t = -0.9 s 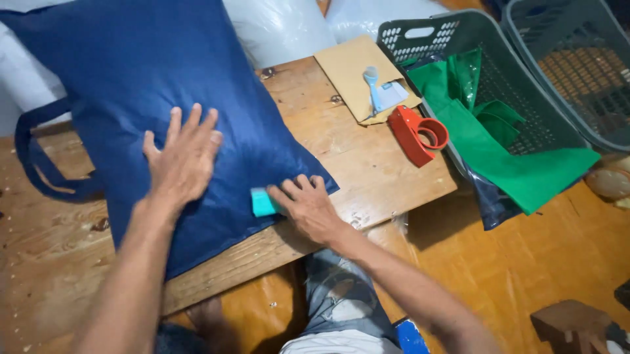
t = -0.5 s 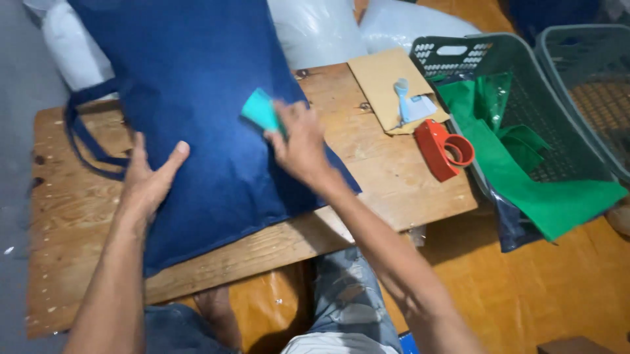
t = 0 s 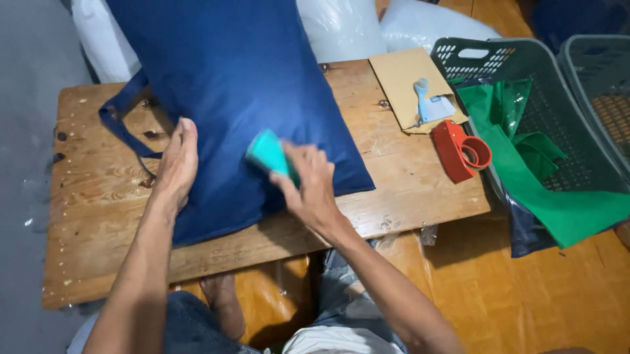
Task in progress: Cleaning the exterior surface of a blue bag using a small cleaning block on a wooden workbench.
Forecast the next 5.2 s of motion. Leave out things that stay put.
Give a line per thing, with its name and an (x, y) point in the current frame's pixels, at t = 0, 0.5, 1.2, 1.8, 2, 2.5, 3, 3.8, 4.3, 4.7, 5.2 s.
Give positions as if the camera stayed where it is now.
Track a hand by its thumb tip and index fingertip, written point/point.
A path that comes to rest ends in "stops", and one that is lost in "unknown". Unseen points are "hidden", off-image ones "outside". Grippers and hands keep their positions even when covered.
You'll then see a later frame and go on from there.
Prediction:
stuffed navy blue bag with handles: (228, 98) (231, 103) (251, 96) (257, 95) (257, 91) (247, 86) (265, 90) (262, 96) (256, 90) (251, 99) (251, 100)
teal cleaning block: (274, 158) (292, 183) (404, 112) (316, 218) (313, 243) (345, 134) (410, 138) (418, 154) stops
left hand: (188, 116)/(182, 121) (192, 132)/(169, 134) (275, 156)/(269, 178) (275, 154)/(269, 181) (267, 151)/(267, 178) (231, 137)/(220, 160) (293, 142)/(283, 160) (296, 128)/(288, 148) (231, 141)/(229, 158) (228, 151)/(236, 169) (293, 172)/(287, 174)
right hand: (275, 179)/(281, 149) (298, 198)/(305, 182) (394, 117)/(411, 107) (324, 222)/(321, 205) (321, 254)/(313, 228) (341, 136)/(353, 122) (406, 145)/(426, 122) (425, 167)/(432, 155) (376, 128)/(382, 112) (384, 167)/(409, 149) (318, 193)/(320, 197)

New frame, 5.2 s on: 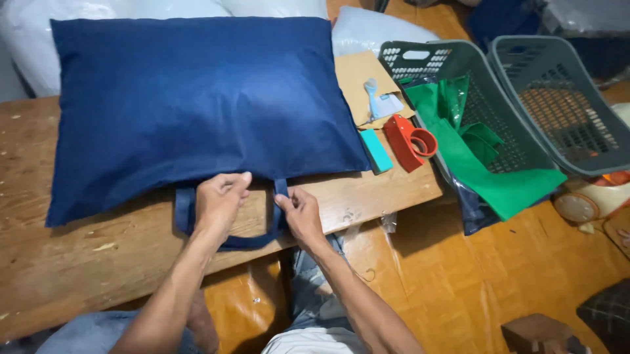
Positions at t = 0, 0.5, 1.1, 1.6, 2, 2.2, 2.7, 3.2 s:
small light blue brush: (372, 98) (372, 98) (366, 87) (350, 143) (330, 159) (334, 137) (335, 127) (210, 206)
left hand: (250, 175)/(245, 178) (281, 181)/(267, 185) (283, 187)/(276, 188) (271, 186)/(264, 187) (246, 183)/(243, 186) (268, 199)/(267, 202) (186, 201)/(170, 201) (186, 209)/(180, 195)
right hand: (279, 195)/(281, 198) (353, 107)/(351, 112) (369, 101)/(368, 97) (339, 148)/(348, 149) (321, 172)/(328, 171) (332, 148)/(337, 145) (334, 140)/(337, 138) (226, 219)/(211, 201)

